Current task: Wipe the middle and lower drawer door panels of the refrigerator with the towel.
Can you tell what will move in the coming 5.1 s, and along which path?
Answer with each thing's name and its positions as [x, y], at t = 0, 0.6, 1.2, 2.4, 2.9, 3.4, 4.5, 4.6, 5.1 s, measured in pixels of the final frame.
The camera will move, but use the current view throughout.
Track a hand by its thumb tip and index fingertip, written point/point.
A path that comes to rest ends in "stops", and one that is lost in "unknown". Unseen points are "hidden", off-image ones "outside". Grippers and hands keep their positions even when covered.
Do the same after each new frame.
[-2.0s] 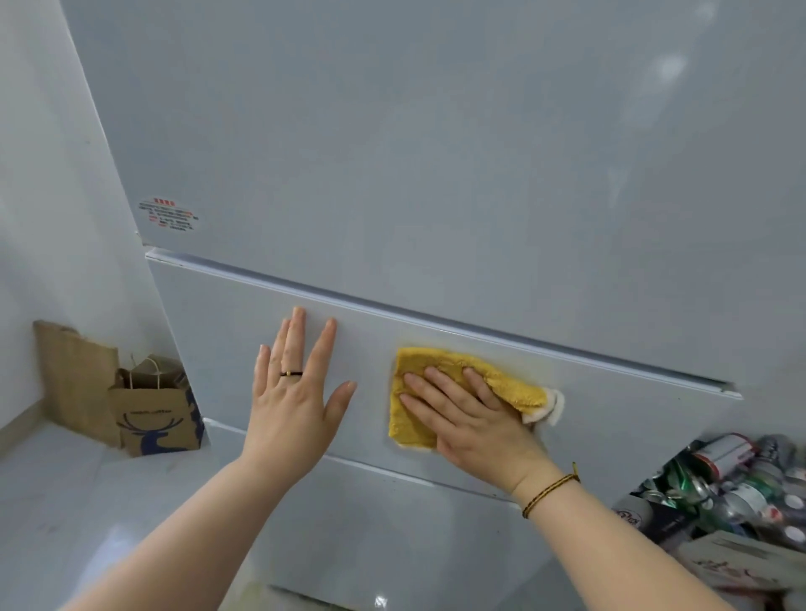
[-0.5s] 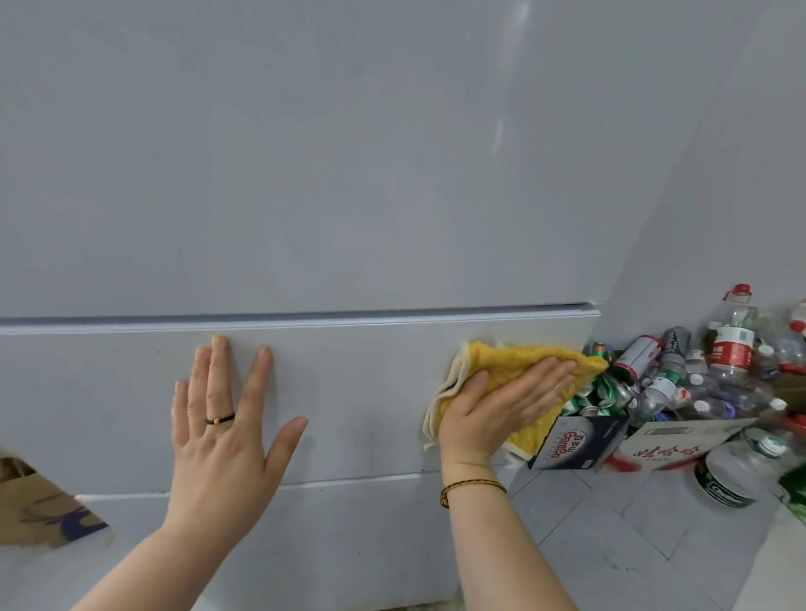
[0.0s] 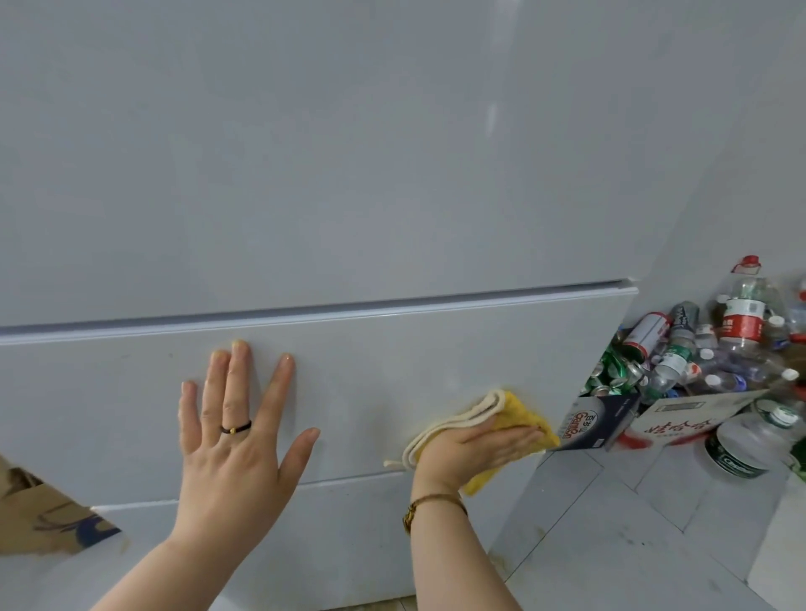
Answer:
yellow towel: [491, 431] [416, 442] [302, 401] [190, 451] [117, 476] outside outside outside outside
left hand: [320, 418]/[290, 345] [256, 439]/[264, 375] [58, 474]/[18, 398] outside outside outside outside outside outside
right hand: [503, 407]/[531, 425] [427, 426]/[460, 443] [266, 361]/[354, 342] [171, 467]/[123, 441] [107, 490]/[22, 483] outside outside outside outside

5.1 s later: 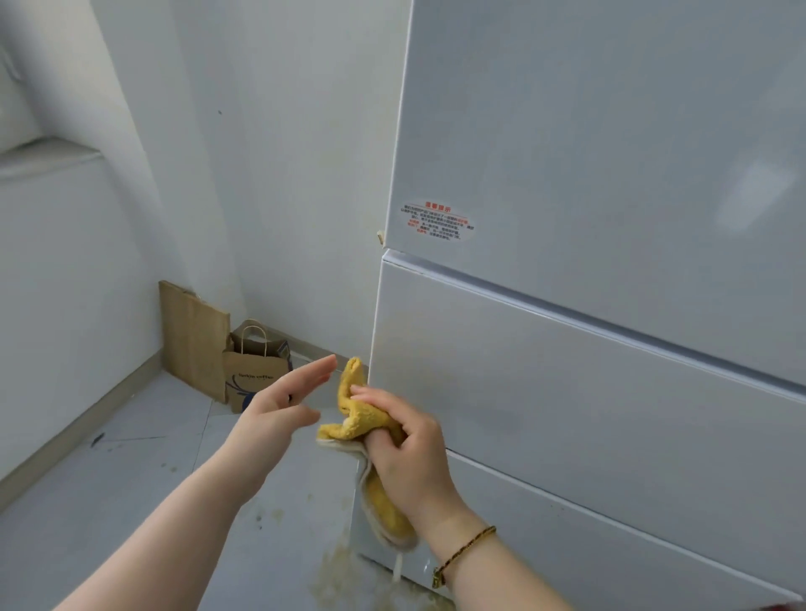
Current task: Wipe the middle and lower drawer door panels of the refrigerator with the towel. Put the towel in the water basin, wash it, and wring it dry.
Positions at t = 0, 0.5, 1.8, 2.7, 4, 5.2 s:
yellow towel: [365, 441] [321, 533] hidden outside outside outside
left hand: [313, 413]/[340, 362] [268, 476]/[262, 474] unknown
right hand: [356, 423]/[333, 403] [349, 425]/[312, 463] unknown

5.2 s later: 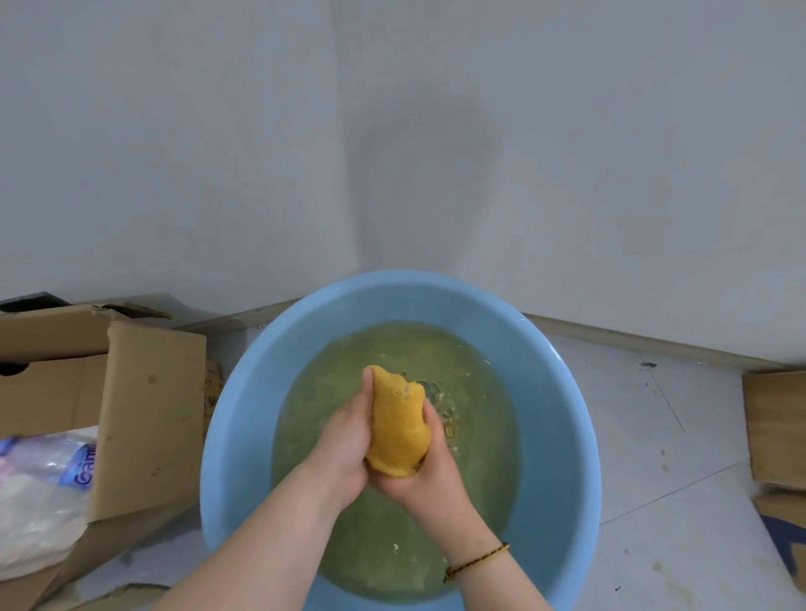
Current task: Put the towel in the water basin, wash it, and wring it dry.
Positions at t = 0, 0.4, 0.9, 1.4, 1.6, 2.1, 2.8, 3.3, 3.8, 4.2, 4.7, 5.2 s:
yellow towel: [397, 422] [404, 434] [401, 436] [414, 457] [416, 467] [419, 432] [382, 423] [379, 443] [424, 430] [526, 491] hidden hidden
left hand: [374, 364]/[412, 386] [423, 373]/[368, 359] [403, 350]/[436, 390] [446, 515]/[442, 495] [415, 517]/[409, 471] [434, 458]/[382, 375] [387, 338]/[385, 371] [413, 367]/[393, 404] [381, 377]/[401, 374] [546, 456]/[559, 429] unknown
right hand: [351, 472]/[402, 388] [427, 461]/[429, 439] [370, 474]/[376, 466] [438, 427]/[435, 404] [457, 529]/[434, 464] [445, 459]/[456, 430] [348, 455]/[363, 437] [361, 508]/[374, 495] [370, 472]/[374, 468] [520, 510]/[585, 436] unknown

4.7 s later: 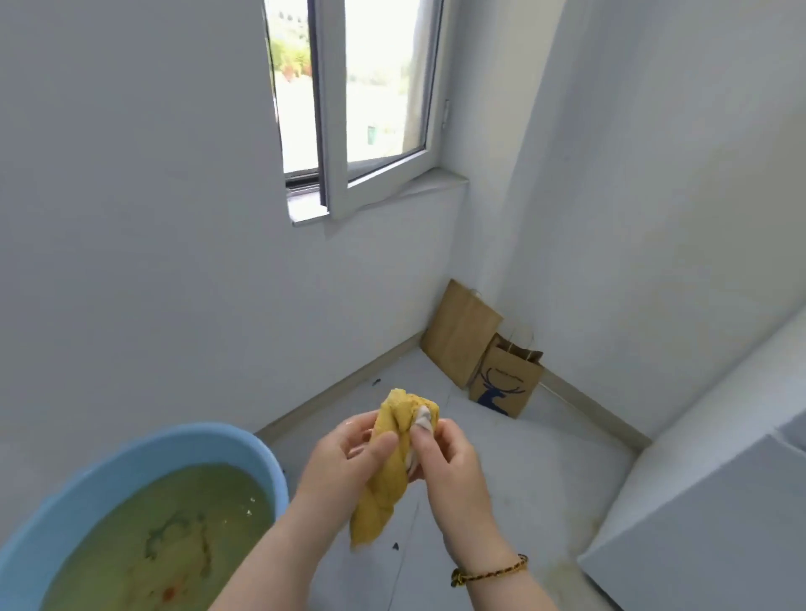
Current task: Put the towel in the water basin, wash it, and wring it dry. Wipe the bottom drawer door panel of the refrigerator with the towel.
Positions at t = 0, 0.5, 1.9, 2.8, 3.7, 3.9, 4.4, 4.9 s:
yellow towel: [393, 460] outside outside outside outside outside outside outside
white refrigerator bottom door: [718, 554] [718, 554] [718, 554] outside outside outside outside outside
left hand: [413, 431]/[401, 408] outside outside [779, 455]/[792, 441] [787, 536]/[778, 511] [776, 512]/[767, 495] [772, 504]/[764, 489] outside
right hand: [408, 417]/[405, 441] outside outside outside outside outside outside outside

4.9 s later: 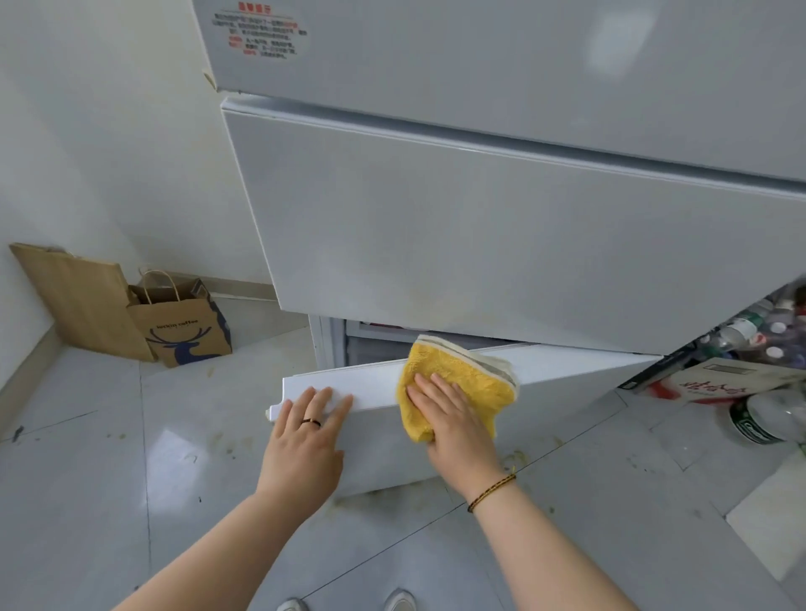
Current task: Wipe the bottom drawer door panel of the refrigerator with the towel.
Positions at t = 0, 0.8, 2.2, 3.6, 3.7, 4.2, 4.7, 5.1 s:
yellow towel: [458, 384] [498, 383] [469, 391] [340, 324] [326, 321] [374, 330] [350, 337] [398, 345]
white refrigerator bottom door: [435, 435] [433, 422] [434, 376] stops
left hand: [331, 494]/[340, 420] [360, 418]/[353, 355] [308, 364]/[280, 315] [255, 297]/[285, 287] [252, 295]/[286, 300] [273, 299]/[287, 298] [257, 300]/[292, 299] [267, 313]/[274, 292]
right hand: [432, 449]/[407, 401] [456, 425]/[446, 381] [475, 388]/[469, 356] [308, 327]/[311, 299] [291, 326]/[282, 302] [339, 318]/[345, 292] [329, 344]/[307, 329] [370, 340]/[375, 314]

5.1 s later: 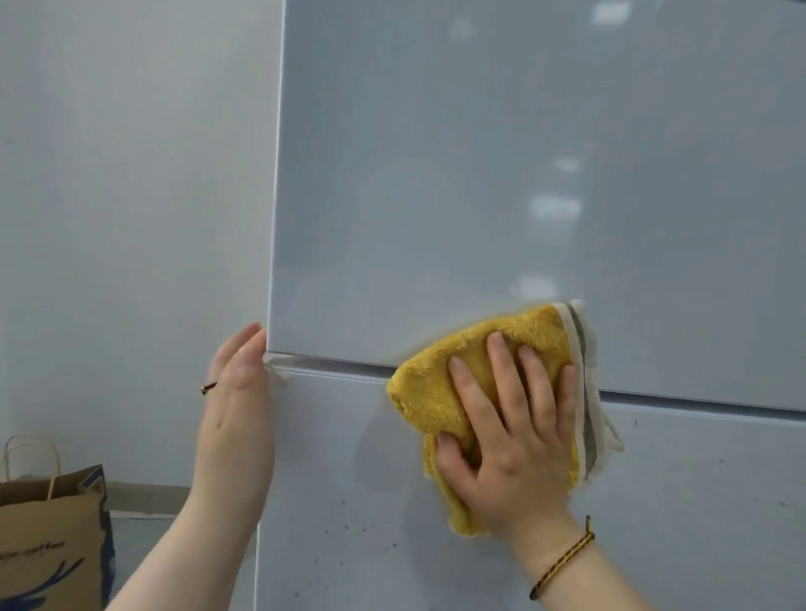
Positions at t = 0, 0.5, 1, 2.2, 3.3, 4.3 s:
yellow towel: [501, 403] [732, 453] [651, 433] outside [742, 428] [566, 383]
left hand: [247, 334]/[266, 313] [485, 418]/[490, 357] [504, 412]/[499, 358] [632, 414]/[645, 355] [566, 453]/[575, 405] [357, 523]/[319, 460]
right hand: [441, 405]/[448, 344] [699, 429]/[741, 384] [601, 443]/[617, 382] outside [696, 397]/[760, 352] [493, 370]/[534, 308]

